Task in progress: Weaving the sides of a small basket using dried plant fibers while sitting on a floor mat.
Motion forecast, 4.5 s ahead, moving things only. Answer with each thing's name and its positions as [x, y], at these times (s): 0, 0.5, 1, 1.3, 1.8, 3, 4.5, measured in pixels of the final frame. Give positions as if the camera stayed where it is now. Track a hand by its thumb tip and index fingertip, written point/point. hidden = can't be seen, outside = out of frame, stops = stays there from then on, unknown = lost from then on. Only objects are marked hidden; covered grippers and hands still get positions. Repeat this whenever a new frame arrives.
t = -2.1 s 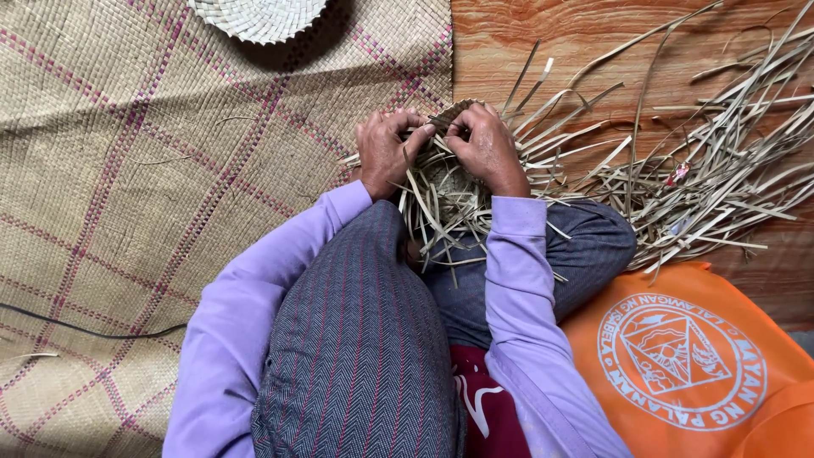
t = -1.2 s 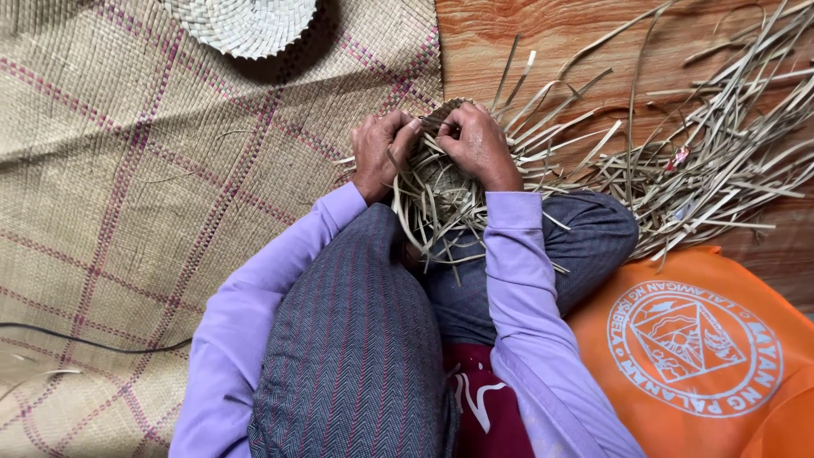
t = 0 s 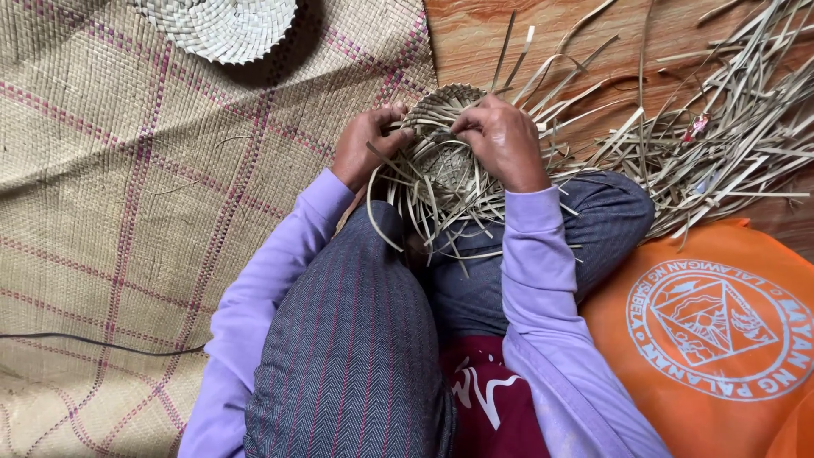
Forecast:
left hand: [411, 135]/[407, 124] [408, 128]/[405, 123] [411, 140]/[411, 134] [406, 139]/[409, 133] [403, 139]/[411, 127] [393, 135]/[401, 125] [400, 134]/[396, 127]
right hand: [463, 135]/[459, 135] [453, 125]/[450, 124] [440, 128]/[437, 124] [442, 125]/[434, 122] [432, 126]/[430, 124] [432, 129]/[425, 126] [430, 135]/[425, 126]

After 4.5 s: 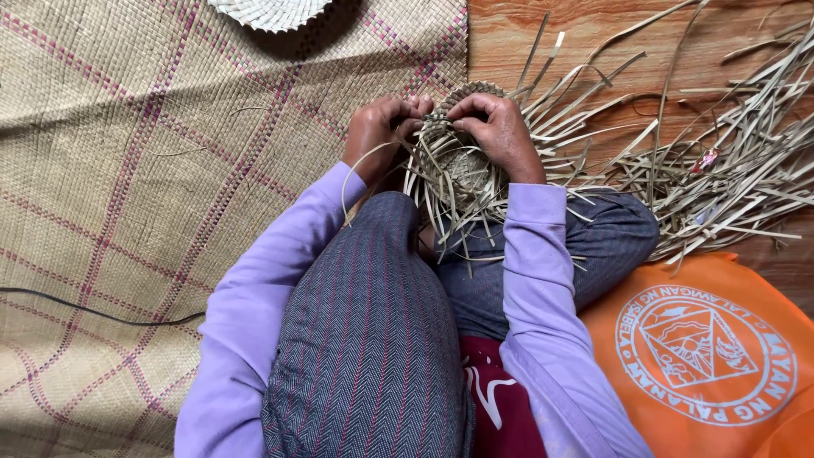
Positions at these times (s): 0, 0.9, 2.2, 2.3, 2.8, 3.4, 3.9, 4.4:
left hand: [422, 124]/[419, 117] [431, 116]/[423, 117] [428, 128]/[424, 123] [429, 127]/[425, 122] [427, 123]/[419, 127] [423, 124]/[411, 132] [434, 135]/[420, 123] [433, 129]/[420, 122]
right hand: [454, 129]/[451, 119] [451, 128]/[448, 120] [463, 125]/[453, 123] [465, 125]/[455, 123] [471, 128]/[468, 122] [498, 118]/[492, 113] [453, 130]/[458, 122] [454, 132]/[462, 125]

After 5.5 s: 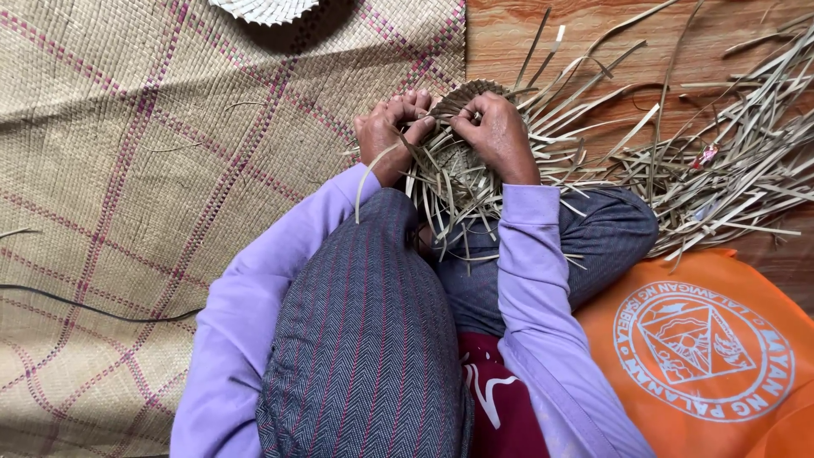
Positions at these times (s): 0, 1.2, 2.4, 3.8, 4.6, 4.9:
partly woven fiber basket: [467, 153] [468, 151] [486, 133] [474, 122] [472, 135] [480, 138]
left hand: [435, 120]/[426, 117] [436, 119]/[427, 119] [422, 126]/[441, 105] [420, 126]/[420, 97] [429, 108]/[420, 121] [431, 146]/[429, 119]
right hand: [455, 126]/[465, 125] [464, 126]/[473, 127] [539, 98]/[566, 37] [485, 102]/[478, 91] [442, 137]/[438, 116] [454, 129]/[463, 125]

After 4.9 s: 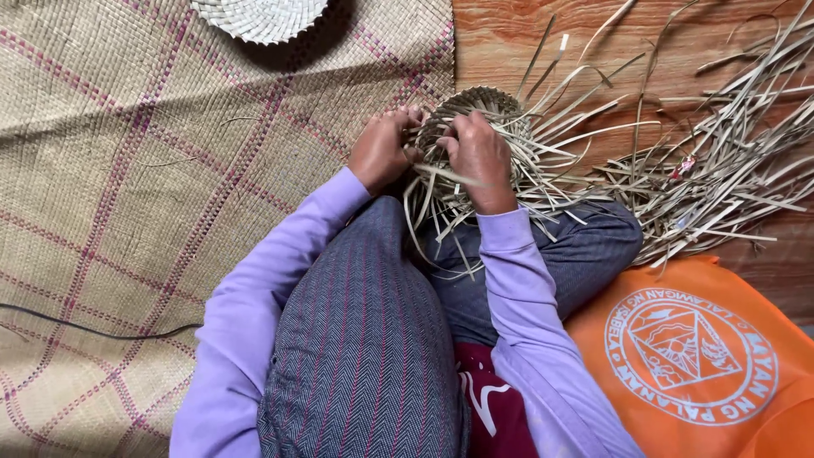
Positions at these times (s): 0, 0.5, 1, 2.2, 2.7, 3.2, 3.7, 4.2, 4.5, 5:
left hand: [423, 157]/[420, 131] [426, 138]/[421, 126] [421, 137]/[418, 118] [426, 145]/[422, 123] [421, 133]/[420, 127] [420, 132]/[420, 128] [427, 150]/[420, 129] [423, 151]/[421, 131] [423, 166]/[421, 128] [401, 131]/[399, 137]
right hand: [445, 141]/[454, 137] [444, 136]/[454, 133] [431, 154]/[437, 152] [426, 128]/[439, 124] [426, 130]/[437, 131] [426, 131]/[441, 132] [433, 122]/[444, 130] [427, 128]/[442, 132] [435, 121]/[443, 130] [429, 124]/[435, 131]

